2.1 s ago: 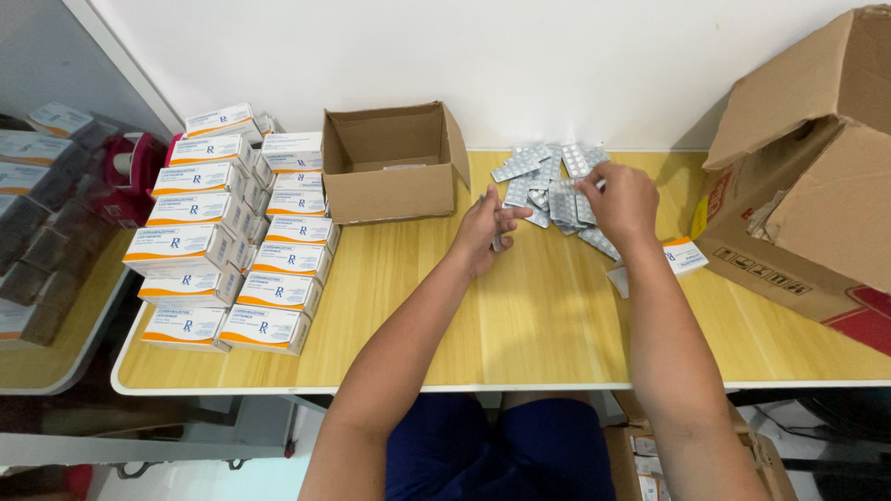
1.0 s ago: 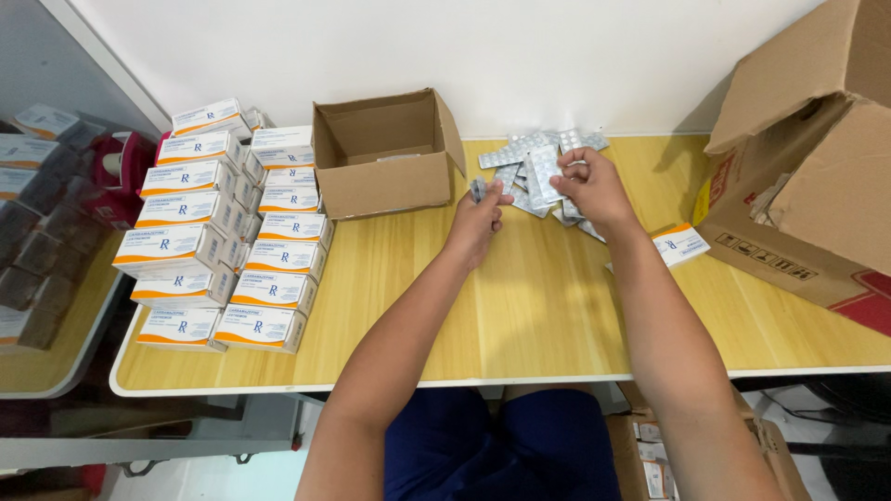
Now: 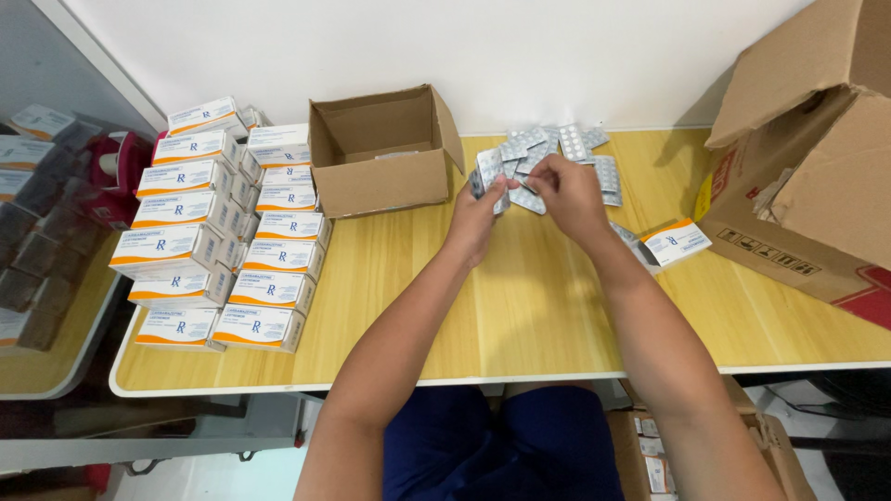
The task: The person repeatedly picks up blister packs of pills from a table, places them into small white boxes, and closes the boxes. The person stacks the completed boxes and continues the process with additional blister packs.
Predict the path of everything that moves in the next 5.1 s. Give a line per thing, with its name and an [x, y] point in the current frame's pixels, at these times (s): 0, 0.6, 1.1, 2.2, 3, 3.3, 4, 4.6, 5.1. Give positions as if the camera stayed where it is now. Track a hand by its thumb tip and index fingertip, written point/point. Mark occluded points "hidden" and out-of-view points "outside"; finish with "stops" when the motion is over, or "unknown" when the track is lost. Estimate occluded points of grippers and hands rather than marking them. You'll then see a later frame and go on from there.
stack of silver blister packs: [489, 182] [482, 188] [489, 195] [482, 205] [476, 198] [477, 199] [484, 200] [479, 196] [486, 199]
left hand: [500, 180]/[505, 175] [506, 190]/[491, 168] [510, 195]/[493, 169] [497, 187]/[488, 180] [497, 186]/[482, 172] [496, 185]/[481, 174] [501, 181]/[485, 166] [493, 178]/[480, 164] [501, 186]/[486, 171]
right hand: [532, 186]/[537, 181] [548, 177]/[550, 175] [519, 204]/[529, 189] [547, 192]/[549, 191] [499, 219]/[506, 202] [524, 190]/[528, 192] [577, 202]/[593, 197] [505, 196]/[506, 185] [575, 149]/[586, 145]

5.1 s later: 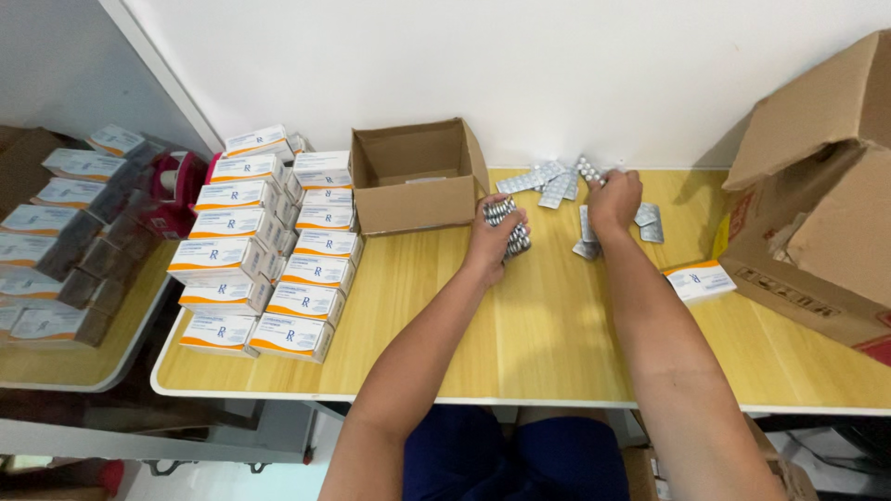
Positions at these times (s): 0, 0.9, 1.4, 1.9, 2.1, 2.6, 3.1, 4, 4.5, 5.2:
stack of silver blister packs: [507, 225] [529, 239] [536, 239] [518, 227] stops
left hand: [522, 213]/[507, 198] [542, 217]/[538, 209] [551, 231]/[550, 229] [535, 218]/[535, 212] [537, 218]/[531, 212] [538, 218]/[528, 211] [537, 219]/[529, 211] [535, 216]/[527, 210] [532, 214]/[526, 209] [529, 213]/[525, 209]
right hand: [594, 181]/[605, 177] [517, 277]/[520, 202] [524, 273]/[529, 196] [538, 259]/[531, 208] [541, 237]/[535, 213] [541, 235]/[537, 213] [540, 235]/[538, 216] [535, 242]/[539, 211] stops

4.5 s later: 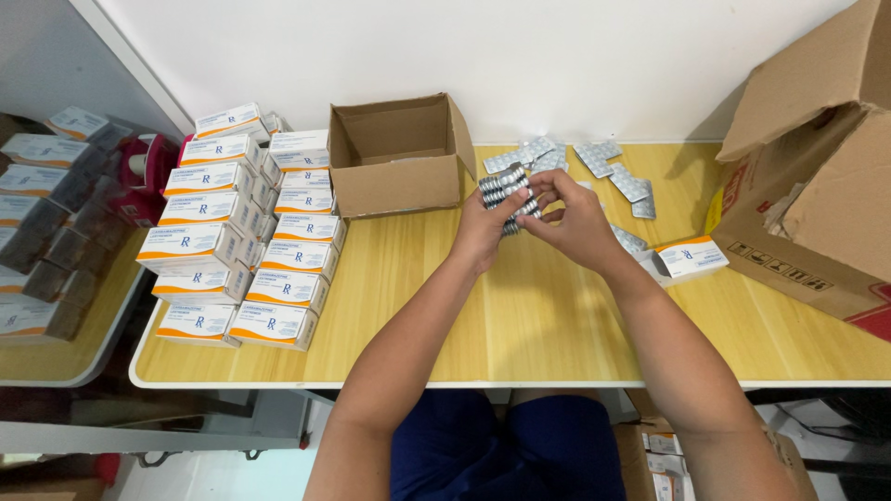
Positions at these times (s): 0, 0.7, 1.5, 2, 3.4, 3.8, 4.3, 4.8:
stack of silver blister packs: [510, 198] [507, 197] [510, 195] [507, 195] [527, 247] [344, 169] [340, 176] [340, 179]
white and orange medicine box: [691, 256] [691, 256] [691, 256] [691, 256] [584, 257] [381, 129] [365, 133] [365, 133]
left hand: [522, 190]/[516, 184] [519, 188]/[515, 185] [519, 187]/[514, 182] [516, 184]/[512, 181] [534, 257]/[555, 234] [328, 168]/[341, 139] [328, 170]/[342, 145] [326, 173]/[340, 149]
right hand: [520, 220]/[529, 186] [520, 218]/[524, 183] [512, 223]/[524, 181] [508, 240]/[521, 182] [583, 271]/[568, 236] [415, 126]/[400, 95] [391, 145]/[377, 132] [396, 140]/[384, 132]

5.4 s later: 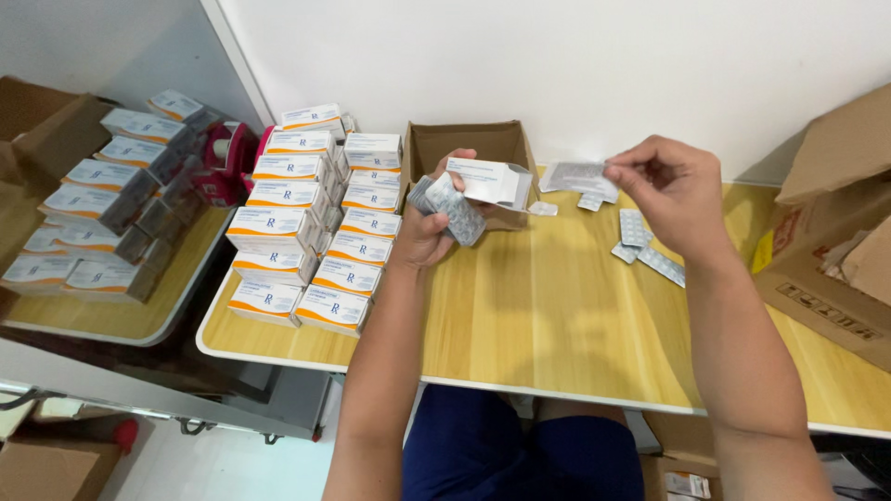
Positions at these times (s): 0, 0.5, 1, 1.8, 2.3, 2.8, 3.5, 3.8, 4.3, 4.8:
stack of silver blister packs: [448, 209] [458, 218] [473, 227] [481, 216] [499, 224] [509, 229] [609, 203] [595, 207] [576, 228] [558, 237]
white and orange medicine box: [482, 181] [496, 193] [518, 209] [525, 199] [547, 201] [565, 193] [519, 189] [507, 205] [500, 203] [499, 205]
folded paper leaflet: [579, 180] [565, 211] [568, 226] [558, 217] hidden hidden hidden hidden hidden hidden
left hand: [445, 218]/[459, 189] [461, 236]/[471, 204] [485, 251]/[489, 221] [484, 223]/[498, 196] [520, 216]/[514, 191] [518, 211]/[523, 199] [492, 194]/[496, 178] [482, 192]/[491, 166] [475, 188]/[484, 165] [472, 190]/[483, 168]
right hand: [613, 171]/[616, 169] [590, 201]/[589, 195] [581, 213]/[586, 216] [561, 220]/[562, 208] [574, 220]/[577, 199] [512, 259]/[535, 208] [612, 219]/[618, 183] [614, 217]/[585, 202] [594, 230]/[565, 213] [566, 238]/[550, 229]

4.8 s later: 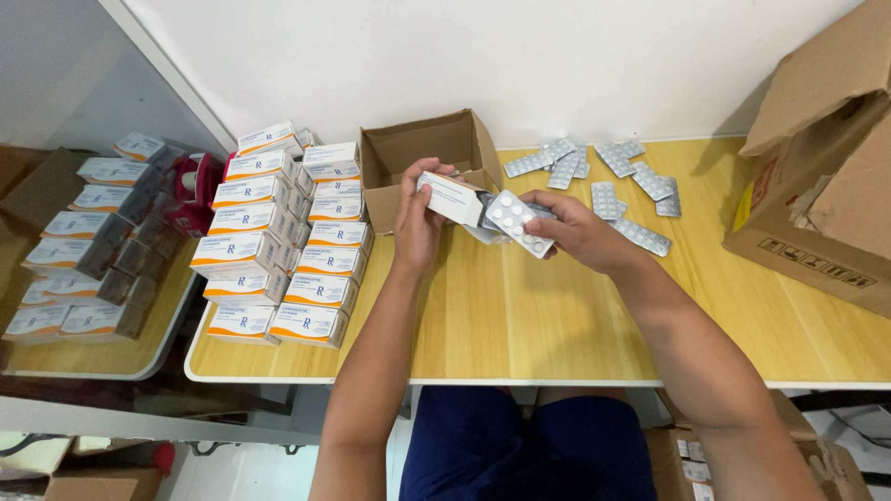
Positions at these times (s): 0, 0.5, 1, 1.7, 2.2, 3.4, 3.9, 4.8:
white and orange medicine box: [452, 199] [453, 201] [458, 204] [506, 212] [516, 230] stops
left hand: [426, 186]/[435, 163] [429, 188]/[436, 174] [432, 189]/[440, 177] [519, 242]/[486, 188] [490, 228]/[512, 212] [515, 248]/[506, 202] [506, 245]/[503, 213] [505, 252]/[505, 222]
right hand: [524, 223]/[510, 215] [517, 224]/[498, 203] [502, 241]/[499, 209] [545, 189]/[545, 182] [507, 246]/[514, 196] [531, 206]/[534, 208] [525, 234]/[520, 213] [524, 237]/[523, 221]

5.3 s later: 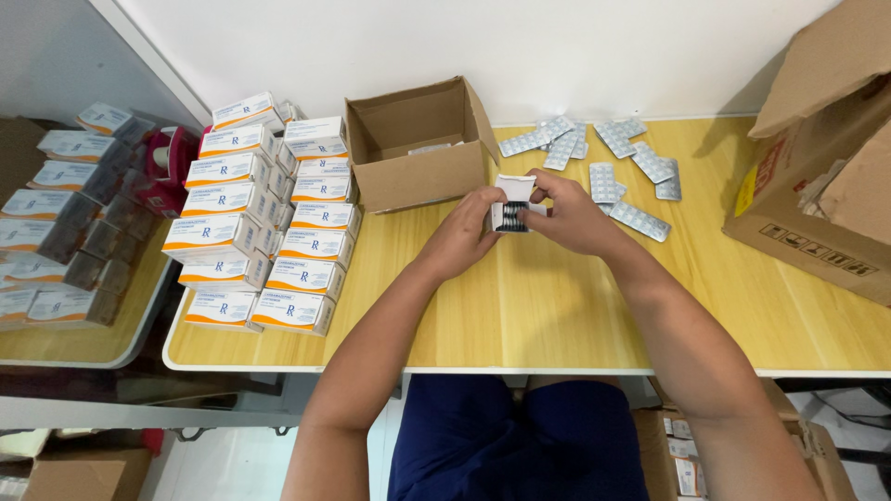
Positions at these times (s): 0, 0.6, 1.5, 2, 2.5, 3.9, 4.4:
right hand: [519, 215]/[524, 200] [516, 213]/[525, 197] [510, 213]/[519, 197] [509, 214]/[524, 195] [502, 216]/[524, 193] [528, 183]/[537, 162] [516, 209]/[514, 197]

